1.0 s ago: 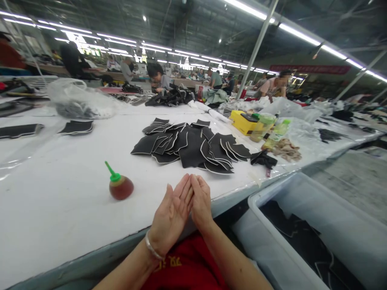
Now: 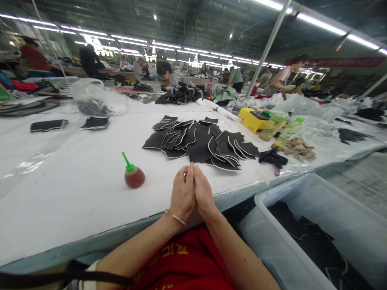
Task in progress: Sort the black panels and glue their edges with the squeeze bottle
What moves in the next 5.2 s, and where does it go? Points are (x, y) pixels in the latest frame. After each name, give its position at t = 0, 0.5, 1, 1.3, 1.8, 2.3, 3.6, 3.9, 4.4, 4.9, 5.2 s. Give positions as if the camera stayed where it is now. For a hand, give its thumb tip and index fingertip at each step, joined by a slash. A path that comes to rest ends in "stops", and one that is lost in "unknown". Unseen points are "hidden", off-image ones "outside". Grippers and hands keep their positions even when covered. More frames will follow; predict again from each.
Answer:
left hand: (196, 177)/(191, 164) (190, 178)/(191, 168) (193, 180)/(193, 185) (193, 184)/(194, 184) (193, 191)/(192, 183) (188, 195)/(187, 179) (190, 214)/(176, 172) (187, 214)/(171, 169) (183, 209)/(175, 176) (180, 186)/(177, 179) (179, 189)/(183, 184)
right hand: (193, 168)/(184, 170) (187, 174)/(184, 184) (183, 177)/(183, 186) (186, 185)/(180, 184) (178, 189)/(182, 193) (197, 176)/(198, 184) (167, 198)/(177, 203) (183, 188)/(184, 197) (175, 208)/(167, 212) (187, 186)/(189, 193) (172, 192)/(178, 203)

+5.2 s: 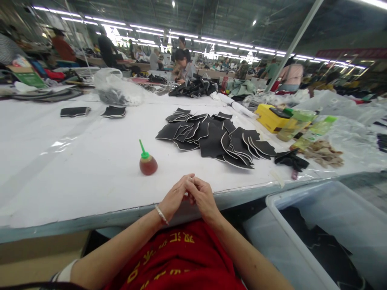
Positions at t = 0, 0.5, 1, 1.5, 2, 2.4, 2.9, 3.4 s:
left hand: (193, 179)/(195, 175) (185, 178)/(187, 172) (183, 177)/(186, 173) (184, 182)/(186, 172) (181, 179)/(186, 175) (182, 183)/(187, 179) (183, 181)/(186, 175) (181, 183)/(184, 172)
right hand: (186, 181)/(191, 193) (185, 187)/(184, 194) (188, 184)/(185, 188) (185, 190)/(184, 196) (186, 186)/(181, 185) (183, 188)/(178, 186) (186, 184)/(181, 184) (184, 188)/(181, 189)

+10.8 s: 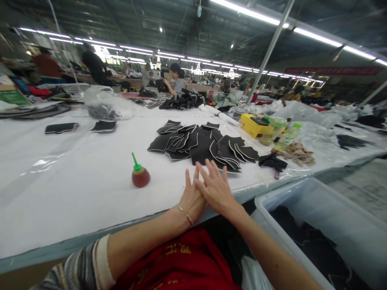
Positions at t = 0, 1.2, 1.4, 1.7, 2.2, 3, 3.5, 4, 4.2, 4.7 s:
squeeze bottle with green nozzle: (140, 176) (142, 171) (159, 169) (178, 161) (190, 157) (190, 161) (193, 161) (194, 159) (191, 159) (191, 163)
black panel with white edge: (160, 143) (160, 143) (160, 143) (160, 143) (157, 152) (138, 172) (135, 167) (129, 160) (146, 167) (145, 177)
right hand: (195, 183)/(194, 169) (168, 171)/(168, 170) (167, 164)/(160, 166) (184, 158)/(178, 163) (196, 154)/(190, 156) (198, 158)/(196, 159) (200, 157)/(198, 157) (203, 155)/(200, 156) (198, 157)/(197, 155) (196, 162)/(195, 160)

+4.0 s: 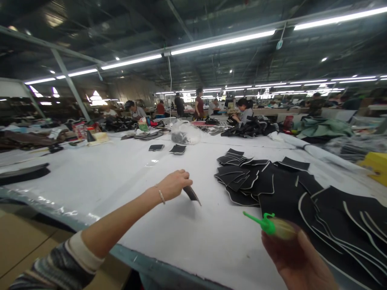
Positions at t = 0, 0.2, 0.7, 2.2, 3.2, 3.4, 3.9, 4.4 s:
squeeze bottle with green nozzle: (281, 234) (276, 235) (275, 238) (232, 206) (232, 206) (229, 208) (228, 214) (224, 217)
black panel with white edge: (191, 193) (205, 207) (201, 217) (191, 212) stops
left hand: (183, 186)/(190, 192) (207, 206)/(214, 207) (202, 234)/(204, 227) (202, 217)/(208, 216) (202, 219)/(209, 213) stops
right hand: (298, 230)/(286, 223) (287, 231)/(282, 222) (282, 236)/(277, 228) (224, 210)/(235, 196) (225, 209)/(236, 196) (225, 210)/(234, 199) (223, 217)/(232, 205) (221, 221)/(230, 206)

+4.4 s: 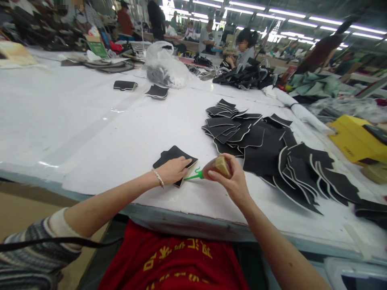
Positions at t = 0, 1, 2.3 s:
squeeze bottle with green nozzle: (216, 168) (218, 172) (225, 162)
right hand: (210, 171)/(219, 157) (211, 176)/(221, 159) (217, 167)/(229, 153)

